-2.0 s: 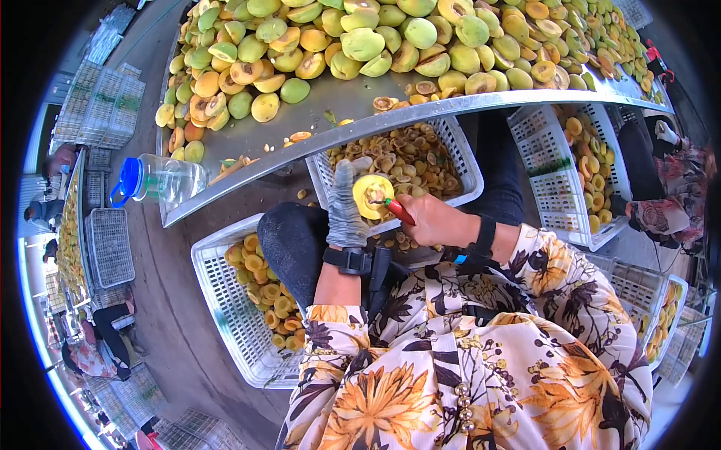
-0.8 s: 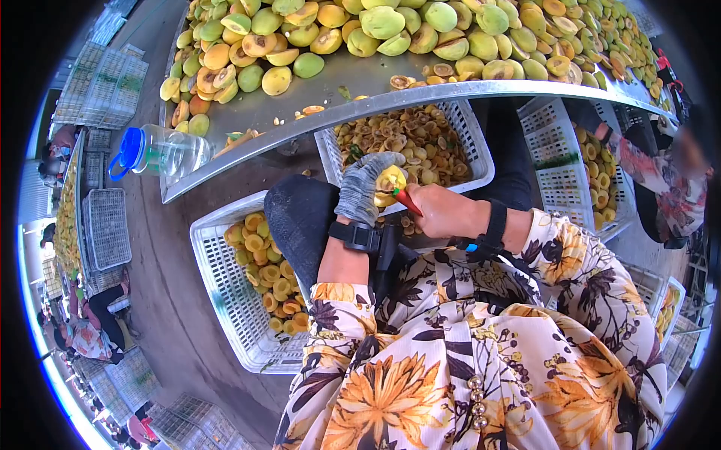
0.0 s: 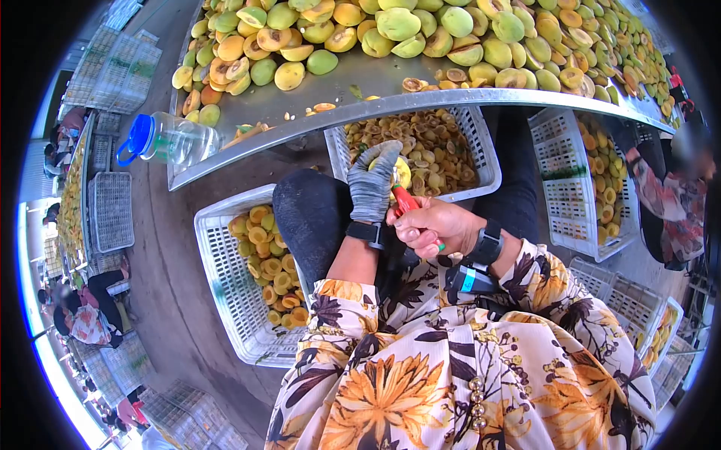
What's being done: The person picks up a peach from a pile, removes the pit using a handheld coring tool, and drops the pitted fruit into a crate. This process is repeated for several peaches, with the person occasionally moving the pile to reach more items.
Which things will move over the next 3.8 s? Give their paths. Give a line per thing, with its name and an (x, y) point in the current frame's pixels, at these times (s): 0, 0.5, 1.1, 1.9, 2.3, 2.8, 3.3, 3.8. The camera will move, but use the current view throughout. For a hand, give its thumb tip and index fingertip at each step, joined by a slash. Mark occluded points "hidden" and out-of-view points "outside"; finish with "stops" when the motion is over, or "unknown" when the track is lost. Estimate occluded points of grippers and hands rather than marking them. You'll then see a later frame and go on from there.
red-handled coring tool: (403, 199) (406, 201) (432, 168) (432, 182) (432, 215) (477, 201) (440, 160) (460, 134)
yellow peach half: (399, 173) (404, 175) (381, 172) hidden hidden hidden hidden hidden
yellow-orange peach half: (290, 75) (290, 75) (290, 75) (290, 75) (290, 75) (291, 77) (293, 78) (318, 61)
left hand: (392, 147)/(397, 144) (399, 151)/(403, 148) (346, 140)/(379, 142) (267, 282)/(262, 280) (244, 169)/(236, 159) (305, 76)/(282, 55) (308, 87)/(281, 74) (301, 44)/(315, 47)
right hand: (398, 227)/(396, 221) (403, 234)/(400, 227) (430, 179)/(429, 168) (432, 198)/(438, 186) (433, 227)/(430, 205) (471, 210)/(470, 183) (443, 178)/(444, 153) (453, 152)/(459, 124)

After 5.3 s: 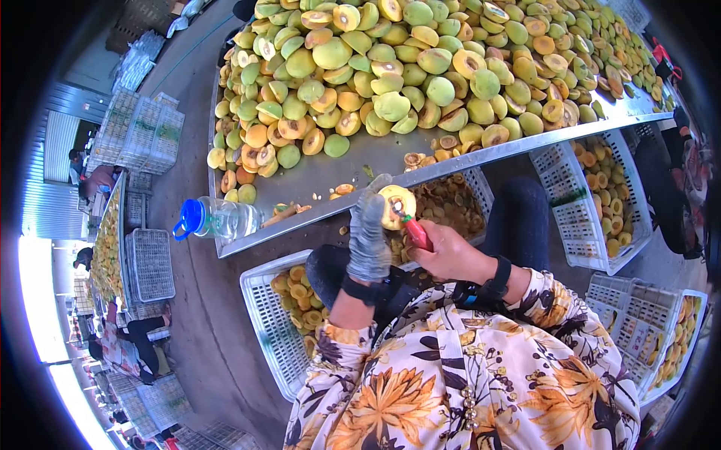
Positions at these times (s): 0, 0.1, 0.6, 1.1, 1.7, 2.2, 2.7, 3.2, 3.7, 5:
red-handled coring tool: (415, 231) (409, 233) (403, 246) (402, 230) (419, 225) (425, 243) (450, 201) (422, 175) (404, 223) (400, 203)
yellow-orange peach half: (395, 207) (395, 208) (393, 224) (390, 205) (315, 225) hidden hidden hidden hidden hidden
yellow peach half with reddish center: (313, 142) (313, 142) (313, 142) (313, 142) (313, 142) (313, 142) (334, 143) (391, 195) (383, 203) (373, 199)
left hand: (365, 193)/(389, 183) (372, 193)/(386, 182) (388, 201)/(399, 197) (368, 179)/(387, 179) (296, 211)/(310, 203) (304, 170)/(295, 155) (347, 152)/(323, 129) (372, 197)/(374, 175) (353, 193)/(372, 179) (344, 183)/(366, 175)
right hand: (412, 255)/(415, 244) (408, 255)/(410, 241) (408, 267)/(406, 257) (405, 258)/(399, 257) (424, 248)/(417, 242) (438, 248)/(432, 239) (441, 215)/(442, 189) (409, 190)/(403, 196) (398, 241)/(405, 226) (385, 212)/(393, 212)

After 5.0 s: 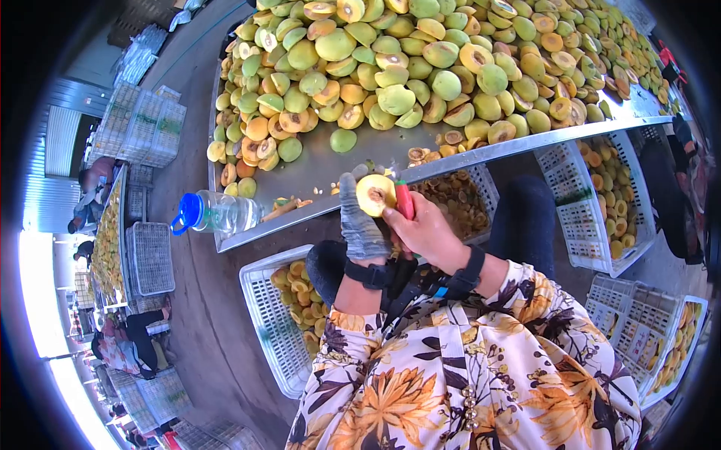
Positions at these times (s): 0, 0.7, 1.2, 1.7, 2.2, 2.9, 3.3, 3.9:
red-handled coring tool: (403, 199) (411, 230) (405, 221) (400, 228) (395, 232) (392, 238) (425, 233) (425, 236)
yellow peach half with reddish center: (375, 195) (394, 206) (388, 194) (391, 201) (378, 210) (384, 213) (303, 269) hidden
left hand: (345, 178)/(369, 169) (363, 160)/(400, 176) (358, 173)/(383, 165) (375, 175)/(387, 175) (363, 176)/(382, 178) (366, 180)/(395, 190) (307, 251)/(295, 243) (358, 150)/(337, 128)
right hand: (388, 209)/(396, 209) (411, 250)/(414, 237) (401, 247)/(401, 241) (400, 260)/(397, 257) (404, 247)/(401, 239) (392, 269)/(383, 269) (431, 247)/(424, 243) (435, 249)/(439, 240)

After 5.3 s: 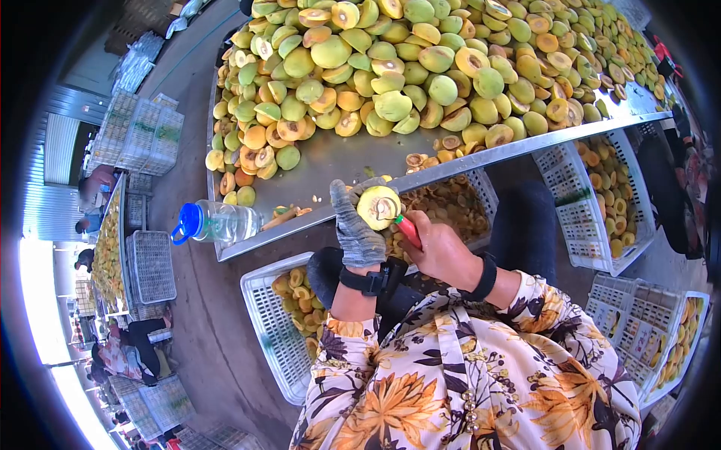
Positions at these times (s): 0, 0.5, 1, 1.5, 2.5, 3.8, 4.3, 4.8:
red-handled coring tool: (407, 229) (415, 238) (404, 229) (399, 229) (416, 225) (398, 246) (386, 241) (382, 246)
green peach half: (379, 207) (403, 214) (388, 206) (384, 208) (383, 213) (382, 221) (363, 219) (361, 226)
left hand: (333, 185)/(377, 181) (378, 177)/(405, 186) (359, 179)/(385, 177) (386, 169)/(399, 186) (373, 182)/(395, 182) (373, 183)/(394, 198) (342, 194)/(367, 185) (349, 190)/(373, 201)
right hand: (407, 244)/(409, 216) (415, 253)/(420, 241) (401, 257)/(400, 245) (399, 251)/(401, 237) (418, 238)/(415, 224) (397, 269)/(399, 265) (386, 276)/(384, 273) (387, 275)/(385, 276)

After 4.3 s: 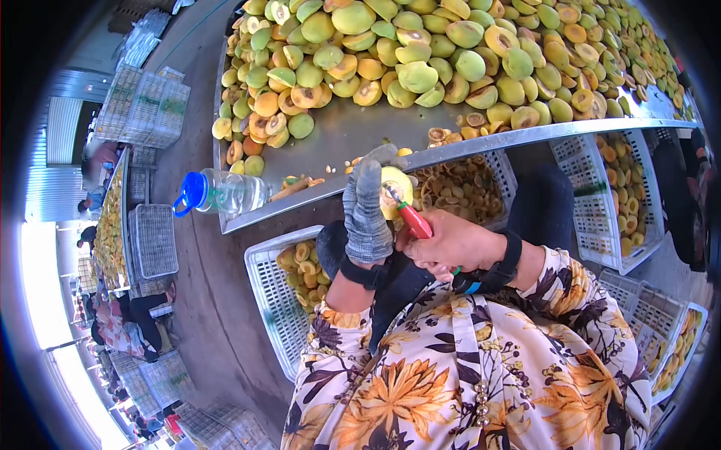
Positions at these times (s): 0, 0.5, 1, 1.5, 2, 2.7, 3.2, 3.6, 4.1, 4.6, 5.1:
red-handled coring tool: (411, 217) (405, 223) (403, 225) (422, 207) (430, 217) (474, 206) (407, 156) (407, 196) (423, 210) (420, 224) (416, 231)
green peach half: (394, 190) (392, 197) (390, 195) (355, 185) (292, 274) hidden hidden hidden hidden hidden hidden
small pale yellow peach half: (276, 124) (276, 124) (276, 124) (276, 124) (276, 124) (332, 151) (387, 180) (380, 181) (404, 185) (403, 198) (407, 203)
left hand: (368, 163)/(393, 155) (372, 159)/(397, 173) (368, 157)/(397, 175) (321, 159)/(360, 159) (295, 268)/(286, 260) (293, 120)/(272, 114) (398, 203)/(371, 139) (342, 171)/(369, 159) (375, 173)/(393, 159) (384, 165)/(413, 177) (392, 168)/(409, 187)
right hand: (410, 255)/(407, 252) (409, 254)/(406, 255) (408, 263)/(401, 262) (426, 251)/(412, 246) (438, 230)/(439, 215) (465, 219)/(467, 196) (394, 176)/(395, 163) (400, 207)/(408, 179) (421, 228)/(424, 209) (421, 241)/(425, 228) (416, 261)/(415, 256)

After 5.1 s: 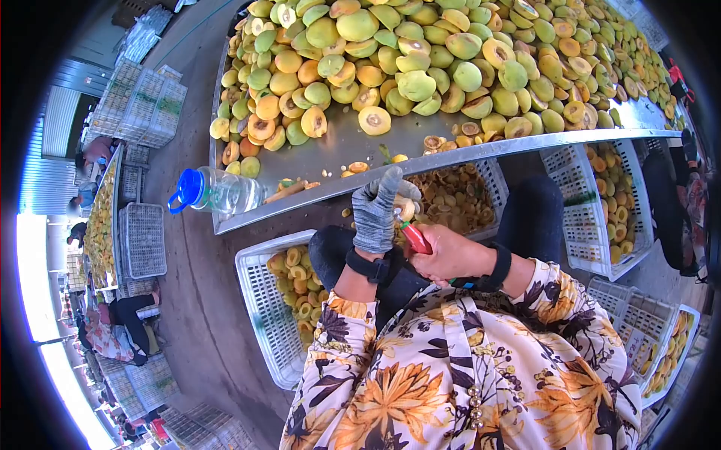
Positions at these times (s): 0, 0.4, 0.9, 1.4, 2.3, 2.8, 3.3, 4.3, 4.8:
red-handled coring tool: (412, 234) (415, 224) (435, 214) (432, 219) (426, 178) (437, 212) (433, 219) (424, 228) (445, 202)
small pale yellow peach half: (403, 207) (404, 195) (333, 211) hidden hidden hidden hidden hidden hidden
yellow peach half with brown center: (374, 120) (374, 120) (374, 120) (374, 120) (403, 191) (417, 191) (421, 196) (421, 202) (401, 187)
left hand: (392, 171)/(407, 190) (378, 158)/(407, 182) (299, 187)/(326, 190) (333, 151)/(321, 134) (376, 167)/(406, 177) (387, 170)/(410, 165) (428, 179)/(430, 172) (414, 167)/(428, 181) (373, 157)/(404, 163)
right hand: (413, 263)/(411, 258) (414, 254)/(405, 253) (441, 238)/(432, 228) (439, 230)/(436, 219) (414, 193)/(423, 178) (429, 230)/(442, 220) (432, 238)/(438, 231) (424, 258)/(418, 255) (442, 243)/(432, 236)

